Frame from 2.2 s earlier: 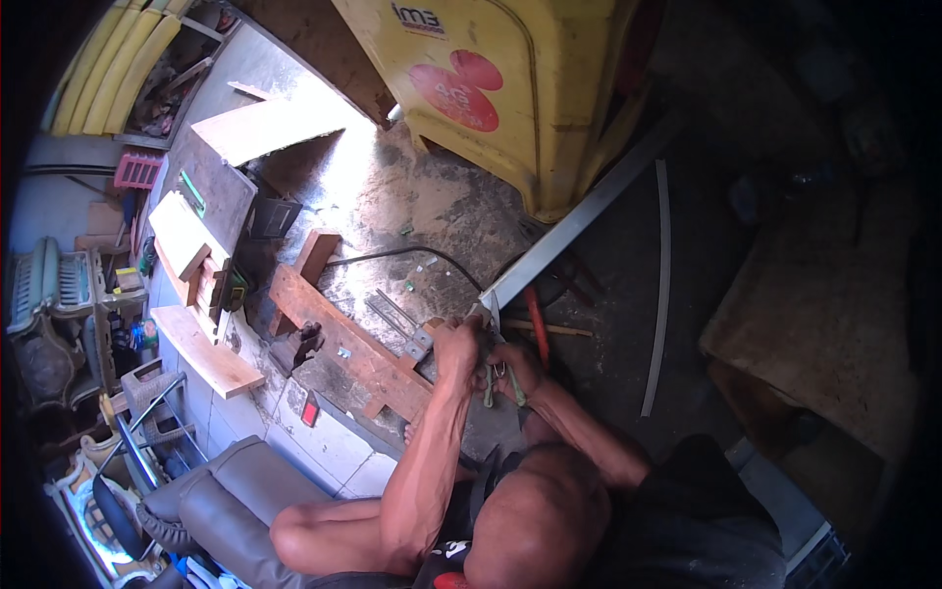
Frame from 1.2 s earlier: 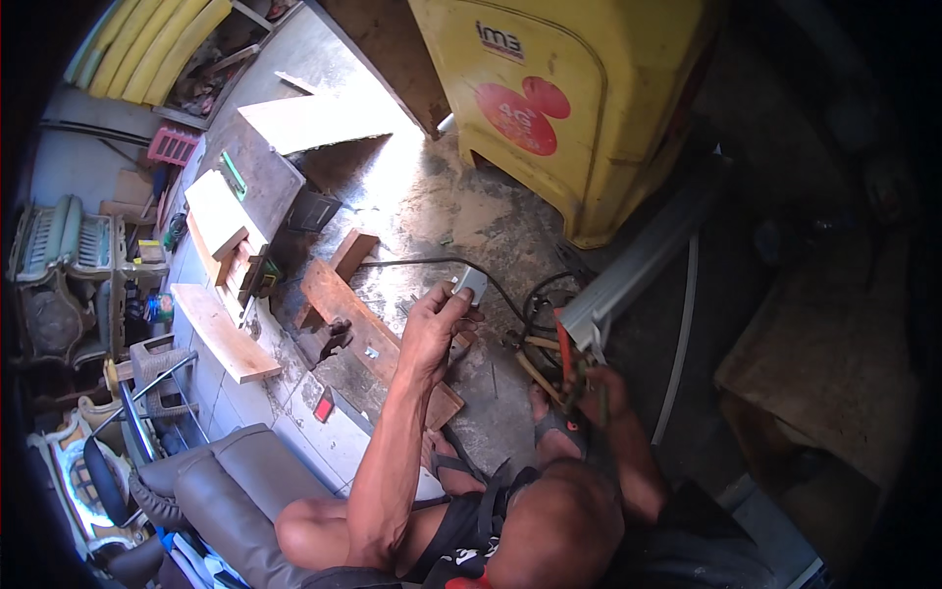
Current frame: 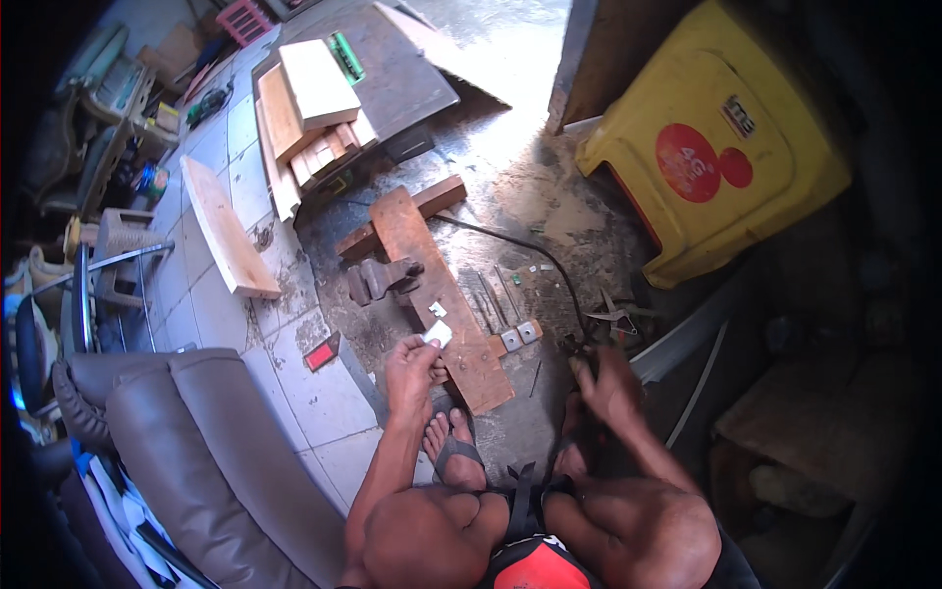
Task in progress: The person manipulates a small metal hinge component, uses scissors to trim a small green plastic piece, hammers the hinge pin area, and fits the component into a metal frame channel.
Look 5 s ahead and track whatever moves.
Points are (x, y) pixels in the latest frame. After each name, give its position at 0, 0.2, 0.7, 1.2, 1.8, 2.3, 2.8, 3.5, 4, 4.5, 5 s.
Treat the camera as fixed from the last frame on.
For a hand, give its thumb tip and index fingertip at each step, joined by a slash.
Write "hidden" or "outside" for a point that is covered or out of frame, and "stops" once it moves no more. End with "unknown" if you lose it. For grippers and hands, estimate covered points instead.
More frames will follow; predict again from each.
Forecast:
square aluminium piece: (437, 334) (467, 351) (466, 341) (462, 345) (465, 343) (470, 340) stops
red-handled hammer: (624, 364) (624, 364) (624, 364) (624, 364) (660, 353) (514, 359) (512, 341) (516, 369) (503, 354) (489, 354) (512, 350)
wooden-handled pincers: (581, 361) (581, 361) (600, 336) (566, 349) stops
left hand: (441, 339)/(434, 336) (463, 356)/(455, 354) (459, 340)/(442, 340) (455, 342)/(443, 342) (440, 331)/(428, 323) (461, 343)/(437, 329) (465, 345)/(435, 331) (464, 342)/(433, 327) (460, 343)/(432, 328) (439, 347)/(420, 333) (443, 347)/(429, 333)
right hand: (587, 368)/(606, 349) (587, 394)/(601, 378) (599, 359)/(609, 337) (626, 327)/(634, 330) (655, 376)/(668, 361) (532, 378)/(528, 354) (522, 369)/(522, 344) (531, 384)/(529, 363) (529, 374)/(527, 352) (513, 374)/(512, 350) (520, 372)/(520, 348)

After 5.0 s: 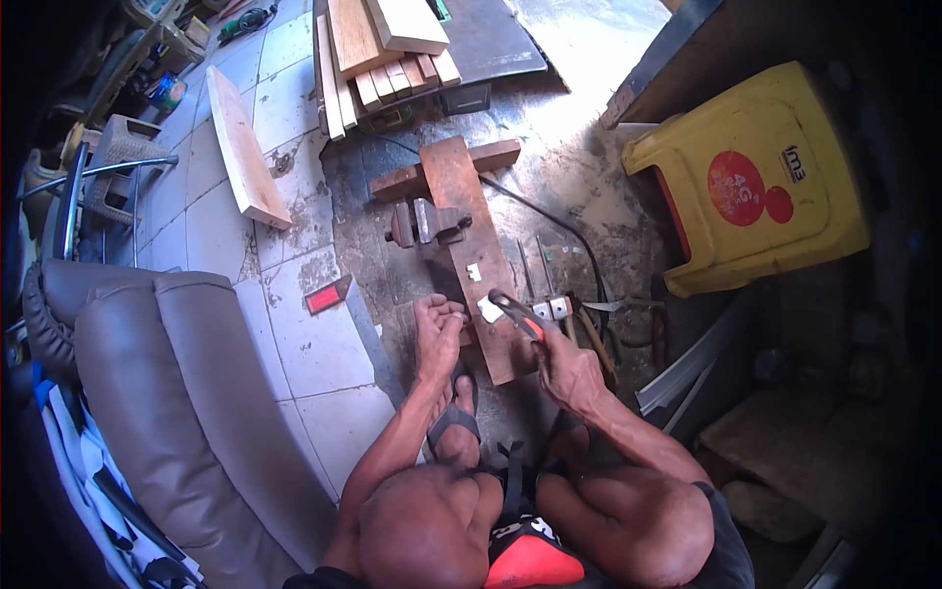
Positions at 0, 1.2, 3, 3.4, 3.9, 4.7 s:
green-handled metal snips: (620, 305) (620, 305) (566, 309) stops
red-handled hammer: (531, 327) (630, 323) (665, 348) stops
small notched metal piece: (474, 272) (474, 272) (530, 268) (530, 271) (543, 263) (527, 268)
left hand: (455, 316)/(440, 300) (458, 299)/(447, 284) (531, 268)/(523, 252) (528, 272)/(518, 255) (529, 266)/(527, 260) (527, 274)/(520, 253)
right hand: (533, 351)/(535, 327) (619, 338)/(627, 329) (570, 335)/(577, 294) (572, 338)/(575, 291) (544, 335)/(553, 299) (566, 340)/(571, 297)

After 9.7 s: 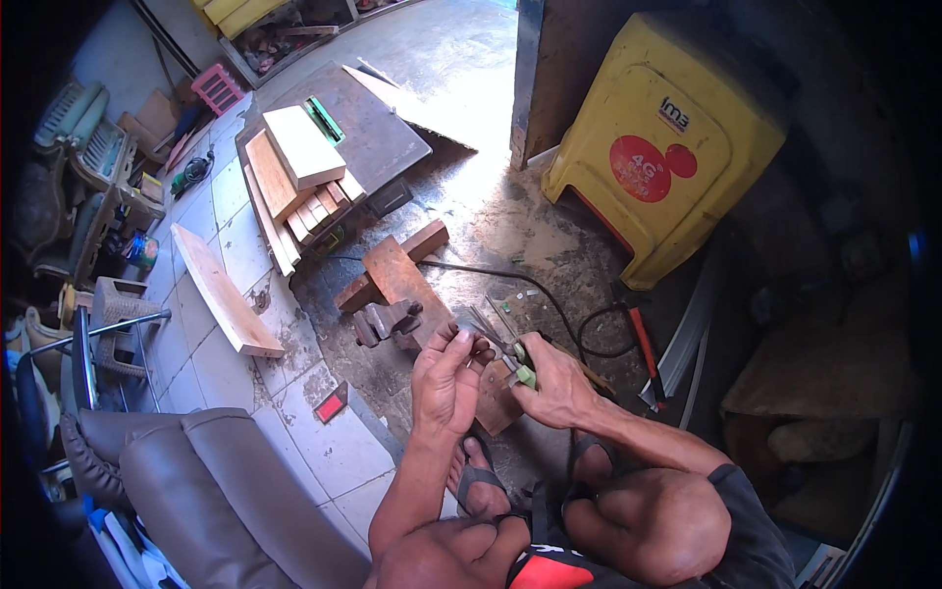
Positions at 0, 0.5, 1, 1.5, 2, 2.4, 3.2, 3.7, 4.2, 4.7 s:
green-handled metal snips: (509, 358) (505, 357) (506, 360) (506, 362) (506, 365) (508, 368) (505, 371) (506, 370) (535, 350) (534, 357)
small notched metal piece: (467, 330) (467, 337) (470, 345) (473, 352) (476, 357) (479, 361) (477, 365) (483, 366) (474, 351) (471, 347)
left hand: (463, 337)/(463, 325) (471, 340)/(473, 324) (475, 346)/(473, 331) (479, 355)/(477, 340) (482, 360)/(480, 346) (484, 364)/(482, 350) (484, 368)/(482, 355) (490, 370)/(489, 357) (473, 359)/(470, 344) (467, 353)/(462, 339)
right hand: (520, 381)/(527, 353) (517, 382)/(530, 353) (522, 387)/(535, 353) (524, 387)/(534, 354) (524, 389)/(536, 357) (529, 395)/(541, 363) (526, 396)/(539, 368) (527, 397)/(539, 366) (543, 379)/(555, 351) (544, 388)/(550, 356)

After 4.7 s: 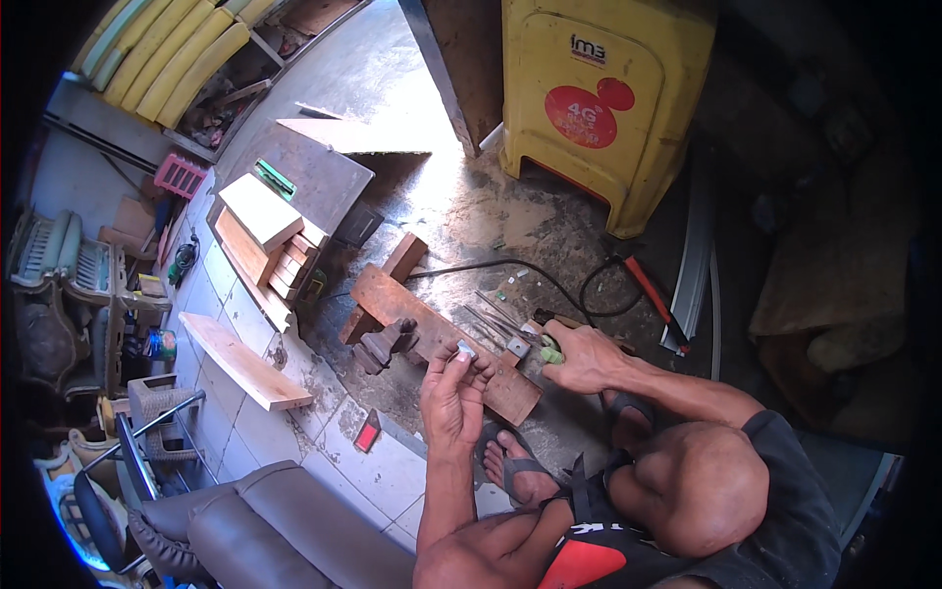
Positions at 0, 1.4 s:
green-handled metal snips: (533, 340) (600, 333)
left hand: (462, 356)/(455, 344) (478, 383)/(456, 375)
right hand: (549, 368)/(550, 334) (610, 345)/(613, 316)

